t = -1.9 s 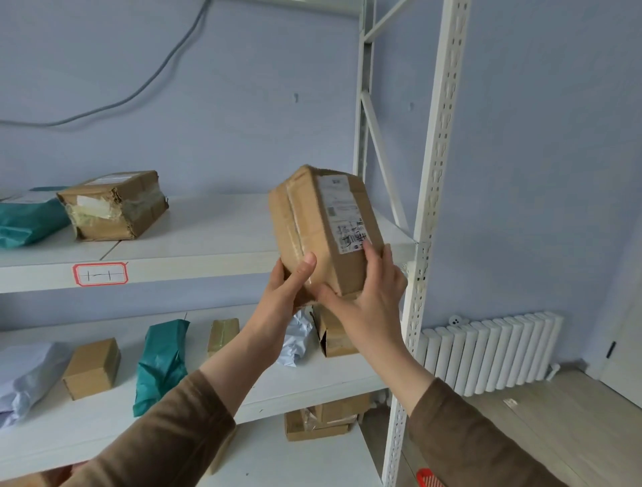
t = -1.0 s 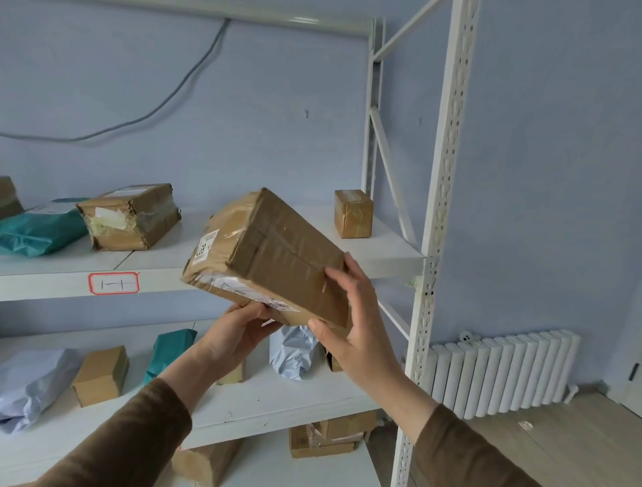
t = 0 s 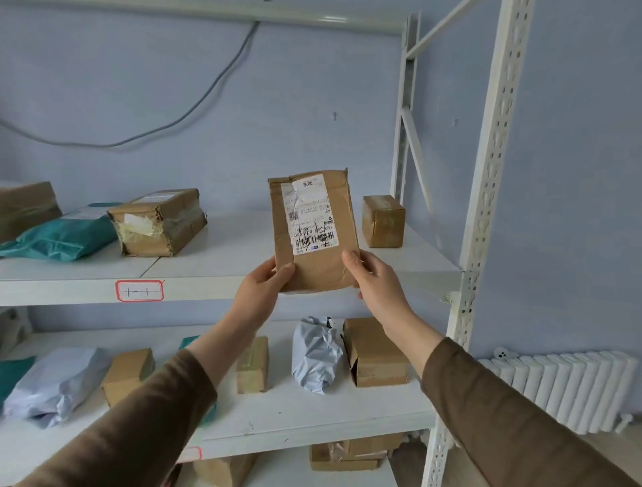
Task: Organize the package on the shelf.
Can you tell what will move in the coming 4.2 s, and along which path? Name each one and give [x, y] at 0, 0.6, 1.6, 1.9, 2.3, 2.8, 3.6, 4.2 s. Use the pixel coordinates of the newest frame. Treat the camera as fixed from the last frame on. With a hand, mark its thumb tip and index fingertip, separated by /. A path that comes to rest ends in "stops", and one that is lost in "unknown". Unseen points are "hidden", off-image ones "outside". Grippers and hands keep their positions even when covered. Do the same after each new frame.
crumpled cardboard box with white label: [313, 231] [257, 222] [249, 223] stops
small cardboard box with handwritten white label: [383, 221] [383, 221] [383, 221] [383, 221] [374, 217] [370, 236] [353, 294] [352, 296]
left hand: [290, 265]/[297, 259] [232, 213]/[244, 227] [325, 194]/[321, 184] [366, 207]/[359, 199] [362, 215]/[361, 210] [338, 237]/[348, 225] [358, 322]/[346, 297] [363, 341]/[329, 287]
right hand: [346, 251]/[343, 251] [282, 212]/[277, 226] [348, 202]/[348, 196] [399, 210]/[409, 204] [390, 205]/[389, 215] [403, 246]/[382, 247] [360, 344]/[387, 285] [363, 365]/[426, 290]

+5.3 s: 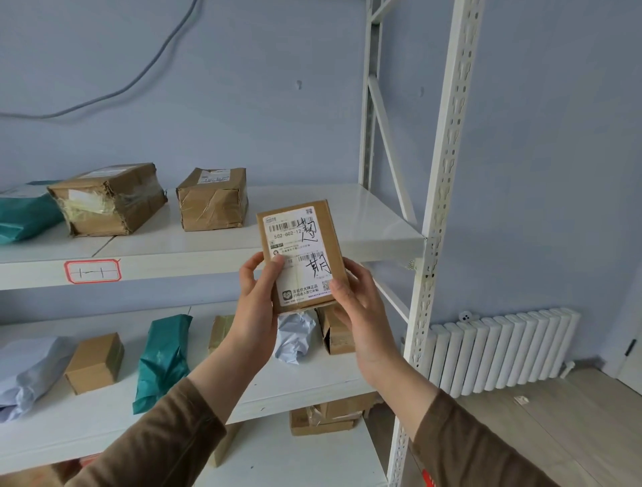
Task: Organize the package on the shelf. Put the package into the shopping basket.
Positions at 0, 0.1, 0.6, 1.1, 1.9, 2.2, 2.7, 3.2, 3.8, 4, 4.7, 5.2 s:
small cardboard box with handwritten white label: [302, 255] [307, 254] [363, 274] [454, 342] [593, 472] [578, 482] outside outside outside outside outside outside
left hand: [284, 259]/[279, 254] [287, 259]/[277, 253] [347, 296]/[335, 270] [439, 361]/[425, 347] outside/[567, 479] outside outside outside outside outside outside [507, 433]/[491, 437]
right hand: [328, 278]/[335, 260] [331, 277]/[337, 260] [378, 296]/[389, 281] [467, 363]/[476, 354] [614, 486]/outside outside outside outside outside outside outside [527, 425]/[520, 425]

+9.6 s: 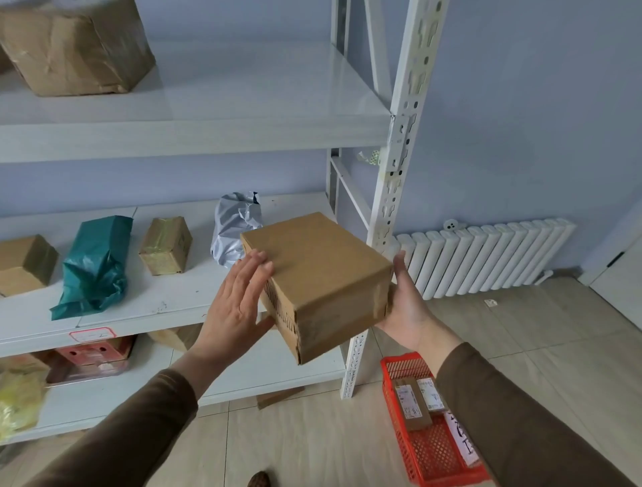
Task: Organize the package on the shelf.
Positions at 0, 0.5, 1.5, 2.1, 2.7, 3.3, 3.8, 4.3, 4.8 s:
smooth cardboard box with red-marked label: [316, 284] [307, 253] [320, 254] [310, 229] [309, 217] stops
light grey plastic mailer bag: [235, 227] [235, 227] [235, 227] [235, 227] [235, 227] [239, 232] [238, 227] [265, 261] [231, 273]
left hand: [279, 313]/[267, 258] [260, 302]/[275, 279] [292, 268]/[313, 275] [296, 234]/[303, 225] [296, 229]/[291, 244] [227, 217]/[212, 230] [231, 235]/[217, 228] [212, 251]/[227, 243] [234, 294]/[226, 267]
right hand: [400, 250]/[351, 262] [322, 277]/[342, 235] [346, 249]/[335, 253] [330, 230]/[319, 229] [315, 220]/[321, 240] [237, 227]/[264, 226] [248, 238]/[257, 231] [298, 269]/[286, 268] [284, 286]/[273, 259]

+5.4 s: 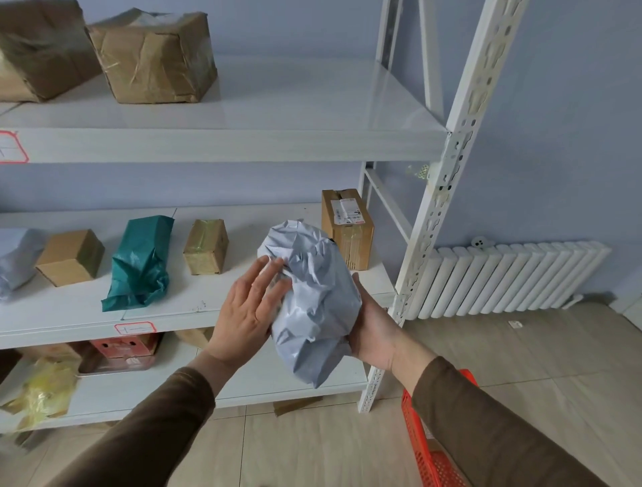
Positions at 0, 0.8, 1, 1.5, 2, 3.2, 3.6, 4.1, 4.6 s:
light grey plastic mailer bag: [311, 299] [304, 269] [295, 269] [282, 248] [283, 237] [291, 237] stops
small yellow-taped cardboard box: [206, 246] [206, 246] [206, 246] [206, 246] [206, 246] [214, 243] [233, 256] [204, 262] [234, 261]
left hand: [292, 306]/[282, 272] [297, 291]/[289, 283] [286, 282]/[278, 281] [270, 252]/[271, 254] [273, 233]/[269, 241] [180, 226]/[195, 231] [184, 253]/[197, 240] [182, 288]/[195, 260] [190, 284]/[191, 251]
right hand: [345, 275]/[314, 290] [324, 279]/[340, 251] [319, 272]/[340, 251] [294, 260]/[297, 260] [292, 244]/[311, 237] [218, 229]/[221, 238] [249, 258]/[237, 268] [206, 316]/[220, 248] [255, 276]/[241, 271]

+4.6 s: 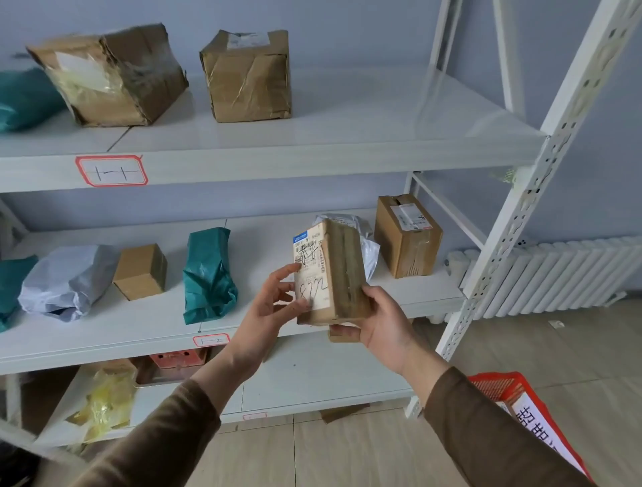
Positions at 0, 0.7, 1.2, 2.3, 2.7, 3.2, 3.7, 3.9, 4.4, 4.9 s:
small yellow-taped cardboard box: [330, 272] [279, 263] [271, 260] [271, 249] stops
long teal plastic mailer bag: [209, 275] [209, 275] [209, 275] [208, 275] [205, 285] [210, 308] [265, 344] [282, 348] [268, 341] [314, 325]
left hand: [306, 298]/[301, 265] [278, 280]/[251, 272] [261, 266]/[270, 265] [196, 265]/[180, 256] [192, 287]/[202, 287] [205, 289]/[204, 284] [239, 321]/[240, 283] [248, 321]/[232, 282] [271, 335]/[266, 300] [320, 337]/[346, 299]
right hand: [359, 287]/[339, 283] [308, 277]/[287, 280] [281, 267]/[275, 267] [223, 269]/[238, 257] [206, 290]/[223, 272] [224, 293]/[244, 271] [289, 292]/[263, 305] [309, 295]/[270, 308] [337, 283]/[333, 281] [336, 374]/[364, 307]

